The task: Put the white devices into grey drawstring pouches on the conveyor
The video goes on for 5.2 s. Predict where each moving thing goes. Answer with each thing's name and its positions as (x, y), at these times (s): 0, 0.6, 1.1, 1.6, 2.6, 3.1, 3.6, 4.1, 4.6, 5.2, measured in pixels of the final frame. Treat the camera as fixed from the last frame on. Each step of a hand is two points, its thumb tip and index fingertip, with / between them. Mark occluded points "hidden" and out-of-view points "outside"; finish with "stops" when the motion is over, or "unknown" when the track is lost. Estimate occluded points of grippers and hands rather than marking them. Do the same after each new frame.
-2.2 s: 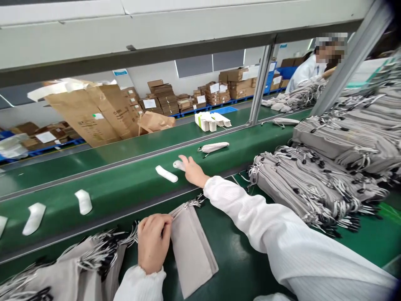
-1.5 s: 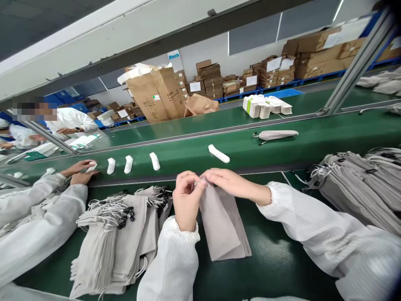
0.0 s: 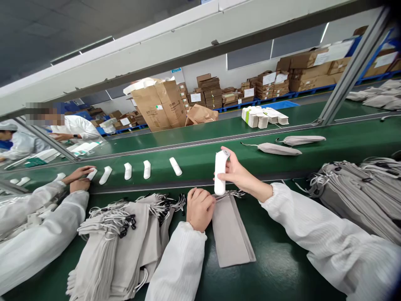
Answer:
white handheld device: (175, 166) (175, 166) (175, 166) (189, 163) hidden hidden hidden hidden hidden hidden
white handheld device: (147, 170) (147, 170) (147, 170) (147, 170) (147, 170) (147, 170) (168, 172) hidden hidden hidden
white handheld device: (128, 171) (128, 171) (128, 171) (128, 171) (128, 171) (128, 171) (128, 171) (128, 171) (128, 171) (184, 161)
grey drawstring pouch: (229, 230) (224, 229) (241, 163) (269, 156) stops
grey drawstring pouch: hidden hidden (232, 227) (232, 233) (226, 194) (225, 160) stops
grey drawstring pouch: hidden hidden hidden hidden (228, 233) (226, 233) (220, 230) (197, 230) (218, 152) (218, 156)
left hand: (212, 200)/(215, 205) (207, 191)/(202, 193) (214, 197)/(215, 192) (211, 200)/(212, 203) (193, 184)/(190, 187) (208, 201)/(212, 203) (208, 210)/(208, 210) (197, 191)/(194, 194) (207, 200)/(208, 196) (205, 198)/(204, 200)
right hand: (218, 177)/(222, 149) (212, 185)/(208, 190) (234, 130)/(235, 124) (192, 169)/(191, 163) (231, 157)/(234, 157) (193, 165)/(191, 150) (195, 168)/(191, 151) (207, 186)/(206, 189) (207, 144)/(206, 133) (192, 168)/(189, 152)

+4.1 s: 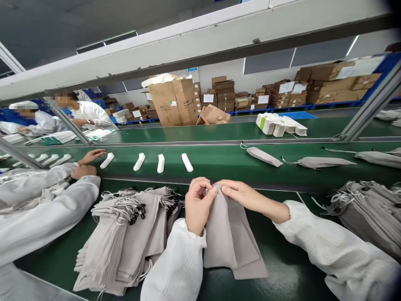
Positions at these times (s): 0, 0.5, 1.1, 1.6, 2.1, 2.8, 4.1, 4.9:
white handheld device: (187, 162) (187, 162) (199, 158) hidden hidden hidden hidden hidden
white handheld device: (161, 163) (161, 163) (161, 163) (161, 163) (161, 163) (202, 162) hidden hidden
grey drawstring pouch: (219, 227) (252, 151) outside stops
grey drawstring pouch: hidden (239, 227) (239, 228) (222, 226) (241, 168) outside stops
grey drawstring pouch: hidden hidden hidden hidden (224, 225) (222, 226) (363, 152) (363, 152)
grey drawstring pouch: hidden hidden hidden (252, 238) (252, 238) (252, 238) (237, 180) (362, 167)
left hand: (213, 189)/(209, 191) (216, 200)/(218, 196) (217, 197)/(215, 200) (214, 189)/(210, 191) (203, 200)/(205, 196) (202, 200)/(206, 202) (199, 178)/(194, 179) (324, 223)/(310, 214)
right hand: (224, 185)/(221, 188) (225, 143)/(225, 132) (204, 166)/(201, 149) (224, 181)/(223, 186) (224, 138)/(222, 131) (202, 167)/(200, 149) (248, 150)/(251, 147) outside

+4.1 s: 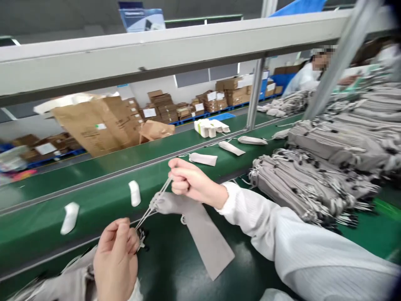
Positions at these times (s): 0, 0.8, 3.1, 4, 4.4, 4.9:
white handheld device: (135, 193) (135, 193) (135, 193) (135, 193) (194, 166) (176, 192)
grey drawstring pouch: (174, 203) (257, 154) stops
small stack of grey pouches: hidden hidden (288, 189) (198, 269) (150, 296) (150, 296)
left hand: (132, 220)/(130, 222) (248, 205)/(241, 200) (277, 199)/(253, 178) (191, 266)/(173, 241) (171, 235)/(175, 228) (168, 233)/(173, 238)
right hand: (172, 172)/(175, 167) (292, 180)/(286, 183) (318, 198)/(319, 206) (244, 168)/(250, 169) (191, 173)/(192, 166) (172, 188)/(172, 167)

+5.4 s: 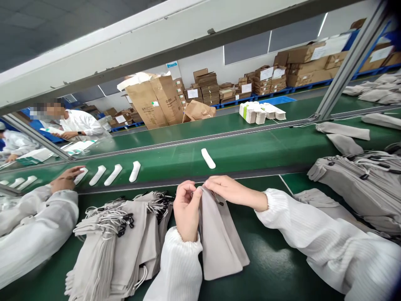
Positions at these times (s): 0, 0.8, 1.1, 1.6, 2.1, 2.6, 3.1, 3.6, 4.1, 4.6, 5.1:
white handheld device: (208, 158) (214, 156) (211, 158) (211, 171) hidden hidden hidden hidden hidden hidden hidden
white handheld device: (135, 171) (135, 171) (135, 171) (135, 171) (135, 171) (135, 171) (135, 171) (171, 164) (192, 168) (194, 177) hidden
grey drawstring pouch: (217, 232) (236, 145) stops
grey drawstring pouch: hidden (216, 209) (215, 208) (216, 214) (202, 226) (234, 161) (247, 153) stops
grey drawstring pouch: hidden hidden hidden hidden hidden (224, 223) (224, 223) (224, 223) (222, 229) (216, 226) (203, 188)
left hand: (201, 190)/(196, 194) (206, 204)/(206, 202) (208, 204)/(206, 200) (207, 206)/(203, 206) (194, 188)/(186, 193) (212, 209)/(212, 197) (206, 213)/(210, 194) (200, 208)/(205, 201) (202, 201)/(205, 198) (201, 197)/(200, 200) (181, 189)/(178, 187)
right hand: (205, 182)/(208, 191) (215, 160)/(214, 153) (215, 162)/(210, 153) (203, 174)/(209, 145) (201, 185)/(201, 187) (248, 126)/(250, 123) (194, 172)/(190, 168) (181, 169)/(177, 164) (203, 171)/(204, 149) (198, 184)/(196, 163) (226, 141)/(229, 141)

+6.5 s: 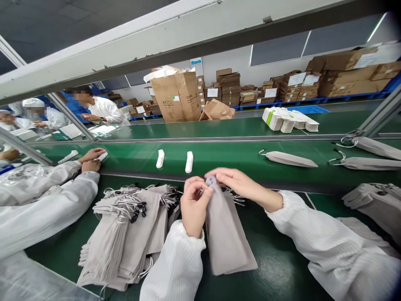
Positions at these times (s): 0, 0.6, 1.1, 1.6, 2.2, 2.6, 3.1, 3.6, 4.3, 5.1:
white handheld device: (189, 161) (189, 161) (198, 159) (222, 167) (215, 182) hidden hidden hidden hidden hidden
white handheld device: (160, 158) (160, 158) (160, 158) (160, 158) (160, 158) (160, 158) (160, 158) (201, 157) hidden hidden
grey drawstring pouch: (224, 228) (259, 164) (345, 145) stops
grey drawstring pouch: hidden (233, 233) (233, 234) (230, 234) (232, 233) (236, 202) (271, 156) stops
grey drawstring pouch: hidden hidden hidden hidden hidden (232, 240) (232, 240) (230, 236) (217, 221) (327, 149)
left hand: (212, 190)/(209, 193) (213, 201)/(216, 194) (213, 204)/(214, 204) (219, 201)/(215, 203) (220, 192)/(215, 193) (188, 181)/(185, 186) (212, 206)/(215, 202) (211, 205)/(211, 210) (189, 184)/(187, 191) (236, 224)/(234, 219)
right hand: (214, 178)/(211, 177) (246, 130)/(242, 125) (203, 165)/(200, 157) (218, 167)/(228, 143) (220, 177)/(209, 175) (248, 166)/(252, 166) (215, 155)/(212, 142) (208, 164)/(205, 149) (221, 179)/(220, 179) (351, 216)/(306, 192)

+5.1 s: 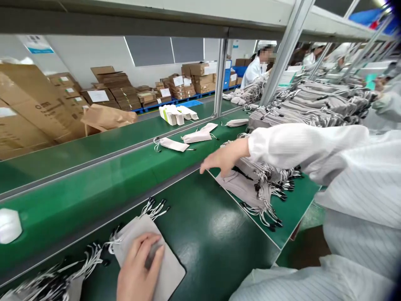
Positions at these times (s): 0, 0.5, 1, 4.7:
bunch of grey drawstring pouches: (244, 191) (242, 185) (224, 144) hidden
yellow rubber band: hidden hidden (249, 186) (297, 184)
left hand: (162, 246)/(162, 240) (167, 251)/(167, 243) (159, 255)/(161, 248) unknown
right hand: (222, 175)/(201, 173) (236, 158)/(231, 162) (233, 122)/(232, 120) (299, 183)/(302, 181)

